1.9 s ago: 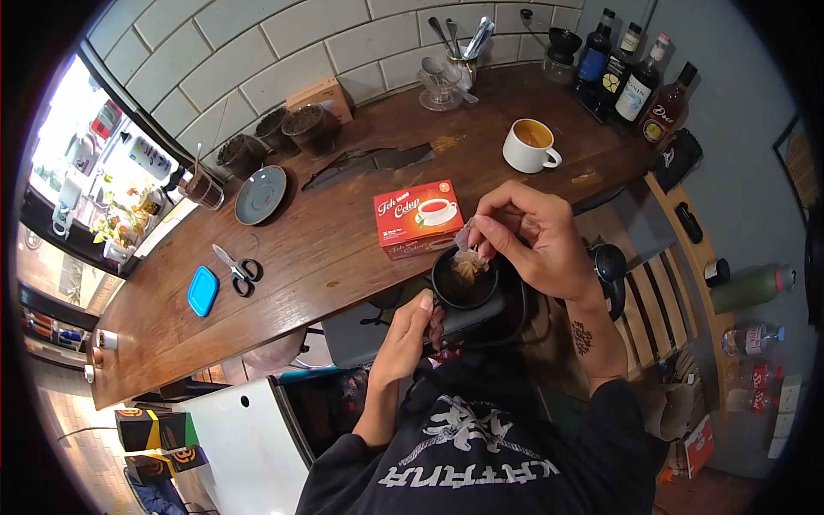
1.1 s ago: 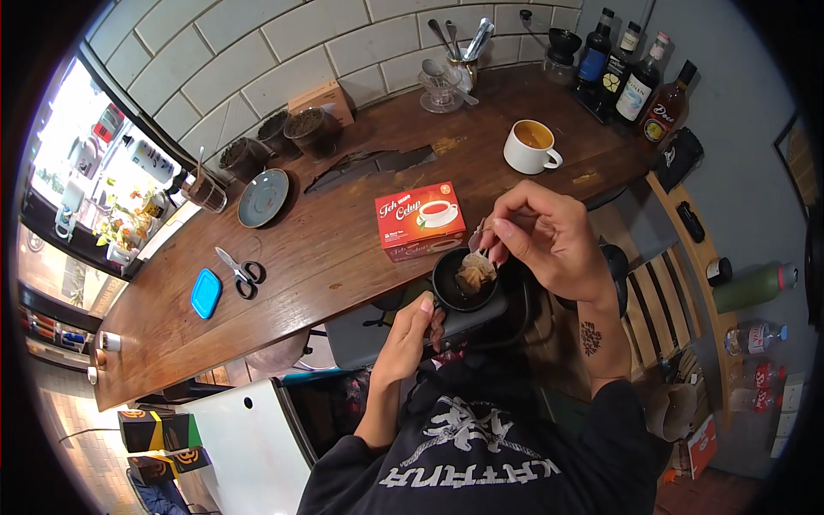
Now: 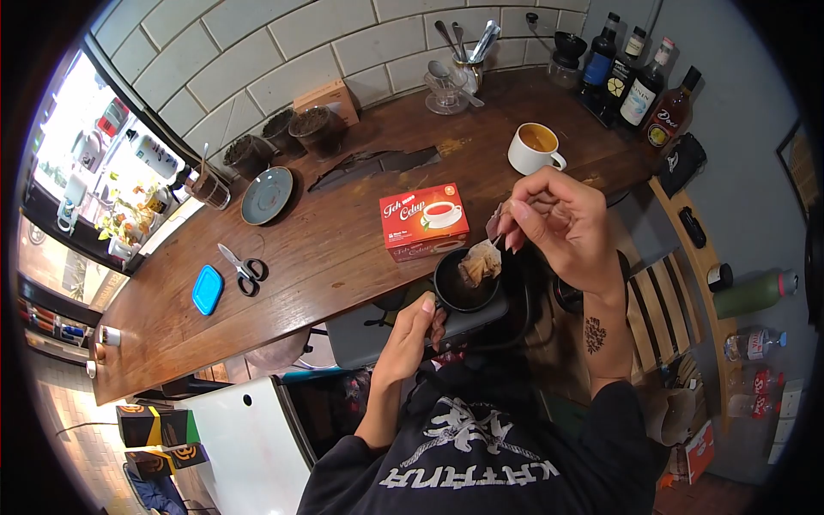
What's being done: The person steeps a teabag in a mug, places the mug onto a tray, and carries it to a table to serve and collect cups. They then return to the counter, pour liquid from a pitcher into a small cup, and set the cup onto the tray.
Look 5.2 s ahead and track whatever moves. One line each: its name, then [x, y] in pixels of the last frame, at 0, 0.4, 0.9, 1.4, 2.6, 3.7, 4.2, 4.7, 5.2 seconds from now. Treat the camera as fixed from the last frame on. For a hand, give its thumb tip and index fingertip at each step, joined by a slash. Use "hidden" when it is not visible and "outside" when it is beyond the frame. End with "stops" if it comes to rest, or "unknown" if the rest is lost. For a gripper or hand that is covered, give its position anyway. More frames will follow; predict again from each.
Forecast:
teabag with string and tag: [480, 264] [478, 266] [464, 280] [468, 274] [490, 260] [505, 252] [560, 196] [568, 136] [547, 125]
black mug: [466, 283] [466, 282] [468, 286] [471, 285] hidden [481, 281] [488, 274] [488, 272] [477, 270]
right hand: [517, 205]/[514, 205] [506, 212]/[503, 215] [473, 241]/[471, 241] [483, 235]/[481, 236] [530, 204]/[526, 204] [550, 195]/[545, 195] [615, 130]/[605, 130] [604, 81]/[596, 84] [572, 79]/[566, 81]

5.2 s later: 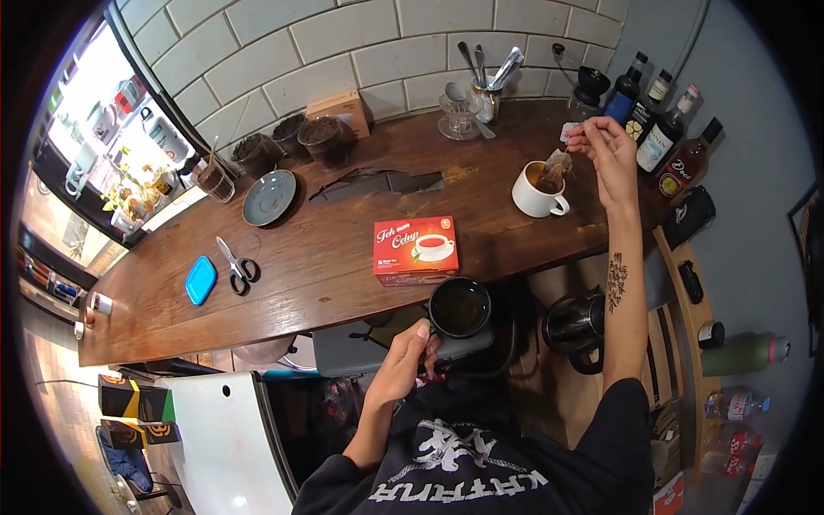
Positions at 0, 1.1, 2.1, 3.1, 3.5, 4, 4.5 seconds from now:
teabag with string and tag: [554, 170] [539, 183] hidden hidden hidden hidden hidden
black mug: [460, 309] [431, 354] [564, 506] outside [605, 511] stops
left hand: [426, 325]/[436, 345] [387, 363]/[399, 382] outside [587, 499]/[586, 495] [597, 499]/[597, 498] [600, 491]/[606, 489] [610, 486]/[616, 484]
right hand: [588, 123]/[581, 125] [575, 288]/[572, 281] outside/[600, 505] outside [602, 514]/[621, 514] outside/[625, 513] outside

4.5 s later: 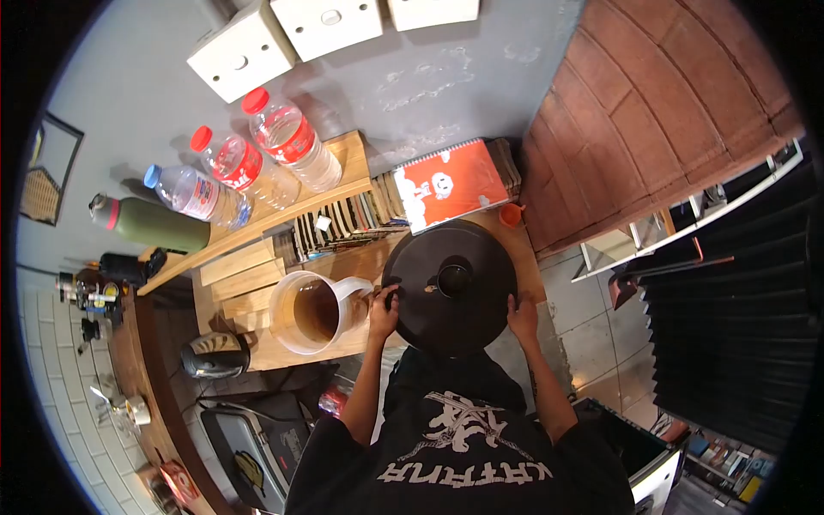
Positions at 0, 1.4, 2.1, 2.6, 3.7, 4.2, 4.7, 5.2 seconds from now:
black mug: [455, 278] [605, 366] [693, 394] [720, 398] [714, 473] [694, 510] outside outside
round dark serving tray: [449, 287] [592, 366] [683, 391] [713, 395] [711, 470] [693, 507] outside outside
left hand: [395, 298]/[396, 286] [580, 334]/[581, 325] [702, 360]/[702, 356] [735, 366]/[738, 363] [729, 455]/[730, 455] [709, 495]/[710, 495] outside outside
right hand: [509, 295]/[522, 289] [623, 410]/[620, 413] [674, 436]/[676, 438] [692, 436]/[693, 439] [695, 489]/[693, 492] outside outside outside

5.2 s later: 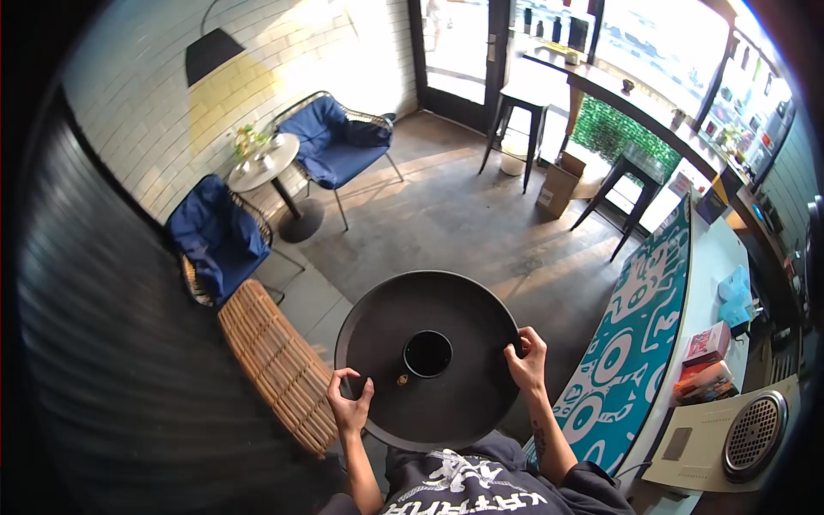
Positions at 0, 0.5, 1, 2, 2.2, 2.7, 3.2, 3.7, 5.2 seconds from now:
black mug: [427, 354] [446, 220] [509, 151] [575, 102] [584, 98] [617, 99] [622, 98] [593, 88] [354, 100]
round dark serving tray: [429, 360] [445, 226] [508, 154] [571, 103] [581, 99] [615, 100] [622, 99] [591, 88] [358, 100]
left hand: [371, 381]/[357, 378] [395, 222]/[386, 217] [469, 143]/[463, 139] [548, 90]/[545, 87] [559, 86]/[556, 83] [593, 86]/[591, 84] [597, 83]/[593, 80] [568, 79]/[562, 75] [350, 117]/[343, 135]
right hand: [509, 343]/[510, 338] [515, 243]/[516, 241] [559, 179]/[560, 178] [606, 127]/[606, 126] [613, 122]/[613, 121] [644, 120]/[643, 120] [649, 118]/[648, 118] [621, 104]/[621, 103] [366, 80]/[364, 80]

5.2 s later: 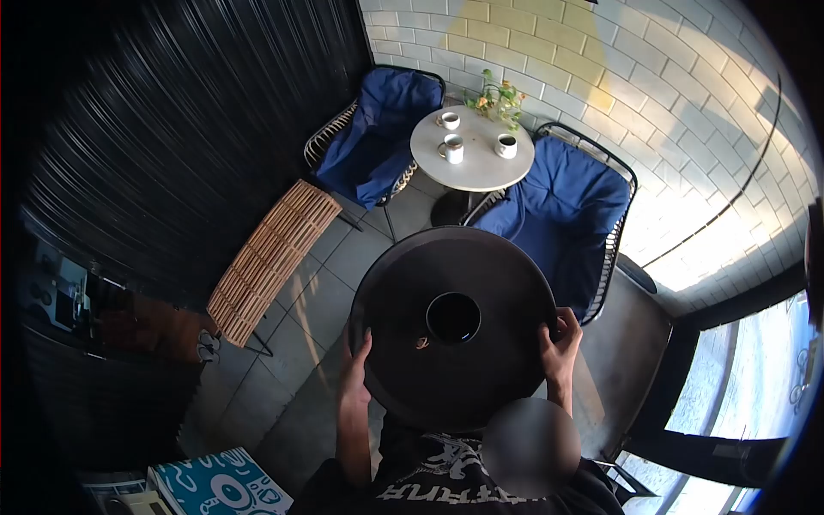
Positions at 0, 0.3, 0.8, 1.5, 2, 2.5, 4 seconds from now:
black mug: [453, 318] [412, 236] [373, 156] [371, 128] [397, 124] [403, 120] [454, 150]
round dark serving tray: [453, 328] [414, 244] [382, 160] [382, 131] [404, 128] [407, 123] [369, 149]
white cup with gold handle (red drink): [453, 149] [453, 149] [453, 149] [454, 149] [489, 155] [479, 130] [479, 130]
left hand: [368, 334]/[355, 321] [337, 253]/[345, 256] [320, 177]/[332, 188] [336, 129]/[341, 141] [357, 123]/[363, 132] [360, 121]/[368, 127] [325, 145]/[332, 161]
right hand: [543, 322]/[547, 315] [492, 237]/[496, 232] [449, 140]/[441, 145] [447, 155]/[458, 139] [478, 156]/[495, 148] [481, 124]/[500, 108] [447, 158]/[460, 143]

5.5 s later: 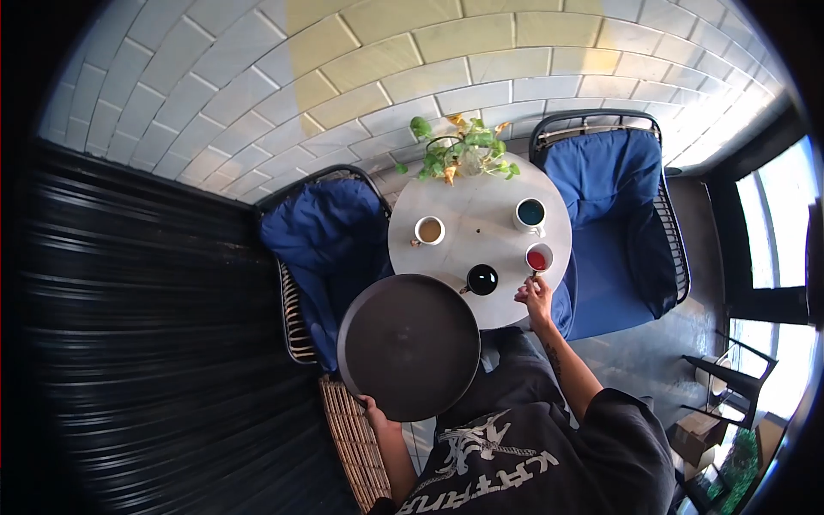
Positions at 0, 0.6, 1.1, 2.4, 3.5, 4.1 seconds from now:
round dark serving tray: [408, 346] [490, 355] [627, 436] [732, 404] [692, 421] [695, 410]
white cup with gold handle (red drink): [538, 259] [619, 406] [667, 496] [762, 440] hidden hidden
left hand: [357, 393]/[366, 383] [414, 364]/[428, 362] [607, 405]/[600, 402] [740, 380]/[730, 383] [691, 415]/[678, 419] [694, 400]/[682, 405]
right hand: [528, 278]/[525, 279] [600, 405]/[593, 407] [638, 485]/[633, 484] [741, 449]/[736, 451] [727, 393]/[724, 396] [731, 397]/[727, 400]

